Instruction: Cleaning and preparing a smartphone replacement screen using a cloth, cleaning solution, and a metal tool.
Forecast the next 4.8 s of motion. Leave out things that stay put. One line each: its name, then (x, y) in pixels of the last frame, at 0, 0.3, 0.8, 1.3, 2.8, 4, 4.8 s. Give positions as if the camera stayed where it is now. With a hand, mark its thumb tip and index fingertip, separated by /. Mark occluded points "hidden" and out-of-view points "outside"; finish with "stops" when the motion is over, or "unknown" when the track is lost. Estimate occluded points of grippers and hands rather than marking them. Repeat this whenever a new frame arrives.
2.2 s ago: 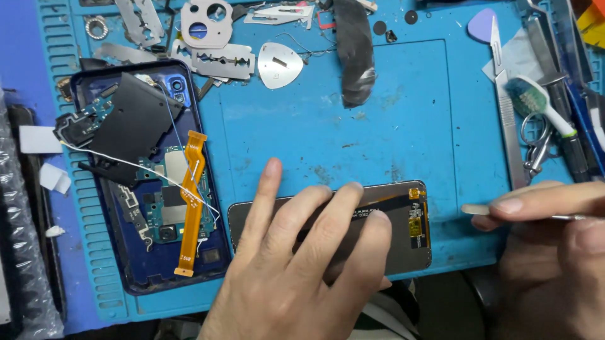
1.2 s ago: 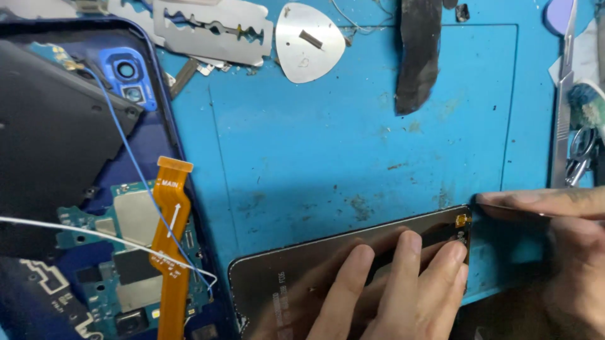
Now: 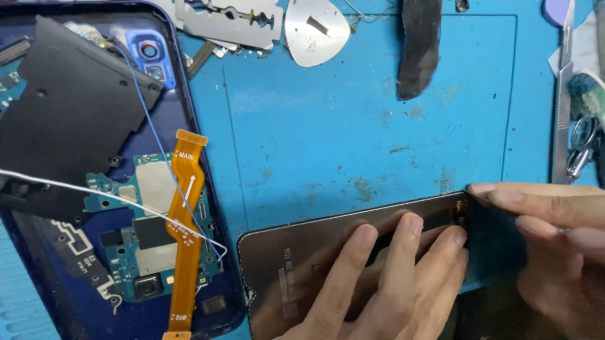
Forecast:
smartphone replacement screen: (357, 266) (353, 264) (353, 262) (356, 262) (364, 253) (362, 255) (359, 250)
thin metal scraper tool: (558, 228) (558, 222) (559, 215) (556, 199) (549, 186) (535, 188) (542, 175)
left hand: (371, 246)/(455, 243) (395, 260)/(458, 242) (390, 263)/(454, 240) (380, 256)/(457, 244) (430, 273)/(459, 237) (425, 253)/(443, 224) (402, 249)/(446, 226)
right hand: (529, 218)/(506, 193) (518, 212)/(504, 184) (532, 213)/(573, 198) (530, 181)/(499, 192) (524, 173)/(494, 178) (504, 178)/(481, 177) (518, 162)/(492, 172)

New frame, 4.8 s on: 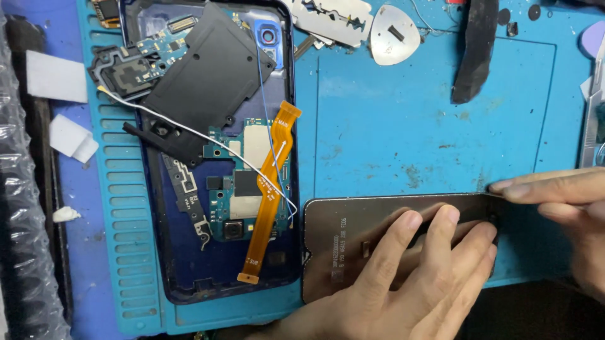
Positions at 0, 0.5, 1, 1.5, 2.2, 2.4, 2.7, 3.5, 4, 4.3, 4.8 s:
smartphone replacement screen: (402, 246) (400, 244) (405, 246) (415, 247) (406, 243) (415, 241) (406, 247) (426, 264) (415, 265) (420, 270) (451, 271)
thin metal scraper tool: (575, 206) (552, 205) (531, 207) (535, 201) (484, 204) (492, 204) (472, 208) (563, 214) (575, 222) (581, 217) (584, 203)
left hand: (443, 250)/(490, 234) (452, 248)/(487, 226) (459, 249)/(476, 229) (445, 242)/(476, 229) (469, 260)/(480, 234) (428, 192)/(429, 172) (463, 270)/(468, 242) (480, 320)/(506, 289) (414, 325)/(436, 323) outside (439, 339)/(453, 335)
right hand: (553, 191)/(524, 197) (519, 191)/(500, 196) (513, 207)/(536, 196) (510, 194)/(516, 184) (456, 203)/(486, 186) (478, 200)/(503, 191) (458, 203)/(482, 199) (470, 214)/(486, 222) (501, 205)/(535, 207) (519, 199)/(535, 217) (529, 187)/(544, 194)

